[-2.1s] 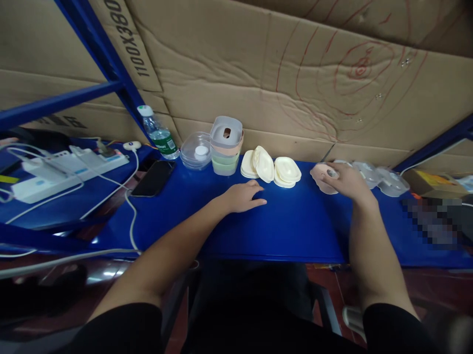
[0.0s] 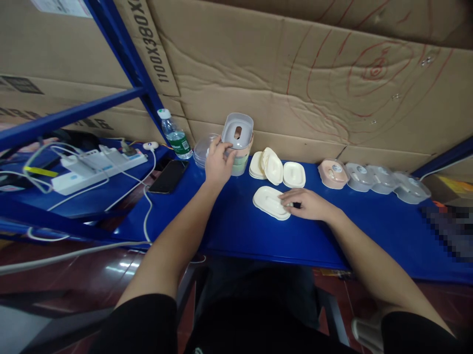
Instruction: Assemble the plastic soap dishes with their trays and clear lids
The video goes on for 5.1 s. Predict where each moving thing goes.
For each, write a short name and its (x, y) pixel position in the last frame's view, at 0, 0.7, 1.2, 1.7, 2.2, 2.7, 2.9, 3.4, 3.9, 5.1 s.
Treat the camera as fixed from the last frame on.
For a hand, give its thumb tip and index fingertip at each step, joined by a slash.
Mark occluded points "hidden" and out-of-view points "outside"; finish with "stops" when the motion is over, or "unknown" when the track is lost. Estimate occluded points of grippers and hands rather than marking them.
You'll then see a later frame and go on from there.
grey soap dish: (237, 132) (228, 112) (292, 175) (280, 194) (272, 198) (275, 201) (298, 198) (308, 198) (282, 199) (283, 200)
left hand: (236, 151)/(231, 146) (231, 144)/(224, 145) (269, 182)/(263, 187) (264, 181)/(260, 193) (264, 187)/(251, 197) (266, 191)/(250, 197) (267, 192)/(252, 197) (265, 196)/(252, 197) (224, 150)/(223, 151) unknown
right hand: (286, 208)/(281, 209) (283, 207)/(277, 201) (293, 192)/(320, 153) (283, 215)/(283, 178) (272, 216)/(278, 188) (280, 224)/(272, 196) (305, 219)/(291, 198) (310, 211)/(313, 198) (288, 222)/(278, 197) (293, 207)/(294, 171)

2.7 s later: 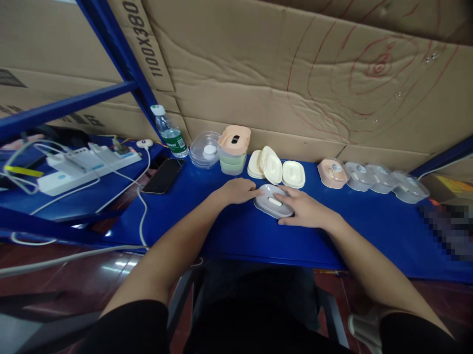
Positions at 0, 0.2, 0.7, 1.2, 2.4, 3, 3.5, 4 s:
grey soap dish: (274, 202) (297, 199) (308, 198) (282, 200) stops
clear plastic lid: (206, 148) (206, 148) (206, 148) (210, 143) hidden (282, 191) (284, 196) (283, 195)
left hand: (266, 191)/(249, 197) (266, 193)/(250, 198) (264, 197)/(251, 197) (222, 149)/(220, 150) unknown
right hand: (280, 225)/(271, 196) (305, 220)/(290, 198) (310, 211)/(313, 198) (288, 223)/(278, 198) (292, 208)/(294, 171) (286, 210)/(285, 175) (287, 213)/(285, 186) (288, 215)/(283, 184)

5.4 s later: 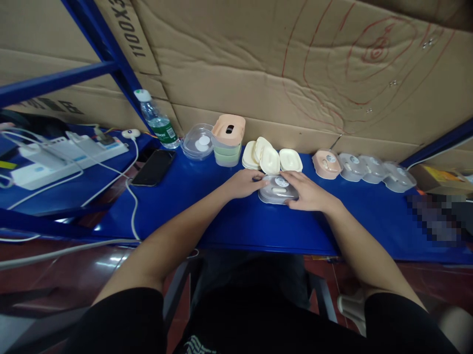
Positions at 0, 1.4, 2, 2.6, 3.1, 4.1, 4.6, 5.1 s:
grey soap dish: (279, 191) (275, 190) (276, 189) (280, 195) (283, 202) (310, 181) (306, 170) (304, 169)
clear plastic lid: (279, 186) (275, 186) (275, 185) (280, 191) (282, 197) (311, 176) (304, 163) (303, 164)
cream drain tray: (290, 160) (290, 160) (290, 160) (290, 161) (278, 162) (282, 164) stops
left hand: (268, 183)/(269, 182) (269, 203)/(272, 169) (270, 203)/(271, 169) (272, 206)/(274, 175) (274, 213)/(279, 181) (285, 202)/(283, 175) (275, 203)/(276, 185) (274, 203)/(275, 186)
right hand: (286, 202)/(277, 172) (277, 208)/(272, 174) (277, 207)/(271, 173) (293, 176)/(291, 160) (286, 179)/(282, 171) (310, 181)/(313, 168) (299, 172)/(302, 165) (297, 174)/(301, 158)

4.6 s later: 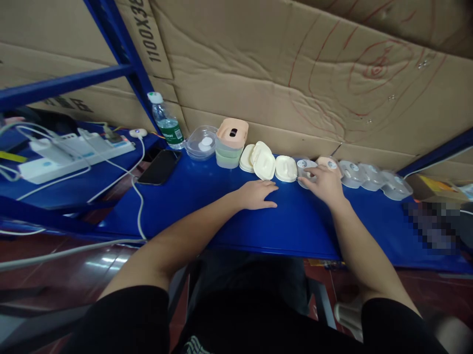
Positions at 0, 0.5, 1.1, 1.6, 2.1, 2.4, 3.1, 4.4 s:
cream drain tray: (286, 168) (286, 168) (286, 168) (286, 168) (286, 168) (286, 168) (286, 168) (262, 209)
left hand: (277, 206)/(278, 188) (276, 206)/(277, 190) (276, 206)/(276, 190) (276, 206)/(276, 190) (276, 206)/(277, 191) (276, 206)/(276, 191) (275, 206)/(276, 191) (232, 147)/(229, 141)
right hand: (300, 176)/(303, 170) (298, 178)/(302, 163) (307, 182)/(312, 170) (305, 179)/(309, 165) (306, 177)/(313, 168) (306, 177)/(313, 168) (303, 175)/(304, 163) (283, 217)/(265, 219)

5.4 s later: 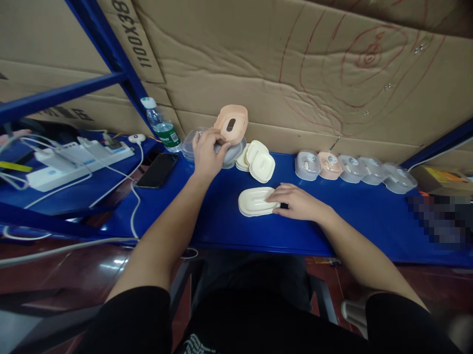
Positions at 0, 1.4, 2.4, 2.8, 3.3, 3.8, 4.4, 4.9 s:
peach soap dish: (231, 125) (240, 109) (261, 194) (258, 194) stops
clear plastic lid: (194, 144) (194, 144) (194, 144) (194, 144) (194, 144) (200, 141) (192, 115) (263, 178)
left hand: (229, 143)/(224, 142) (231, 140)/(228, 136) (249, 196)/(237, 198) (246, 196)/(235, 198) (242, 179)/(232, 179) (206, 155)/(206, 157) (190, 121)/(186, 120) (256, 165)/(261, 162)
right hand: (273, 211)/(264, 206) (270, 209)/(262, 198) (273, 213)/(265, 179) (268, 215)/(262, 180) (268, 217)/(262, 181) (269, 217)/(262, 182) (268, 217)/(263, 179) (273, 202)/(275, 167)

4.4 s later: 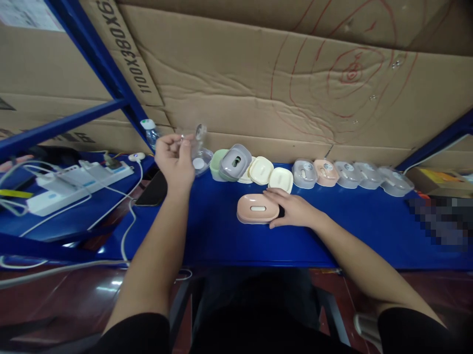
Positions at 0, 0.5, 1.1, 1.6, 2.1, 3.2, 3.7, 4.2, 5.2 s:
peach soap dish: (258, 208) (257, 210) (261, 211) (264, 205) (263, 205) (300, 209) (338, 197) (349, 199) (379, 205)
clear plastic lid: (188, 136) (260, 192) (261, 207) (263, 200) (263, 200) (300, 205) (340, 192) (351, 194) (380, 200)
left hand: (187, 140)/(183, 140) (253, 178)/(258, 174) (256, 198)/(248, 201) (256, 196)/(251, 193) (258, 200)/(253, 197) (265, 209)/(262, 195) (262, 212)/(260, 198) stops
right hand: (269, 229)/(261, 191) (272, 213)/(271, 179) (269, 229)/(258, 199) (269, 218)/(264, 193) (267, 221)/(264, 186) (298, 213)/(293, 205) (334, 194)/(339, 182) unknown

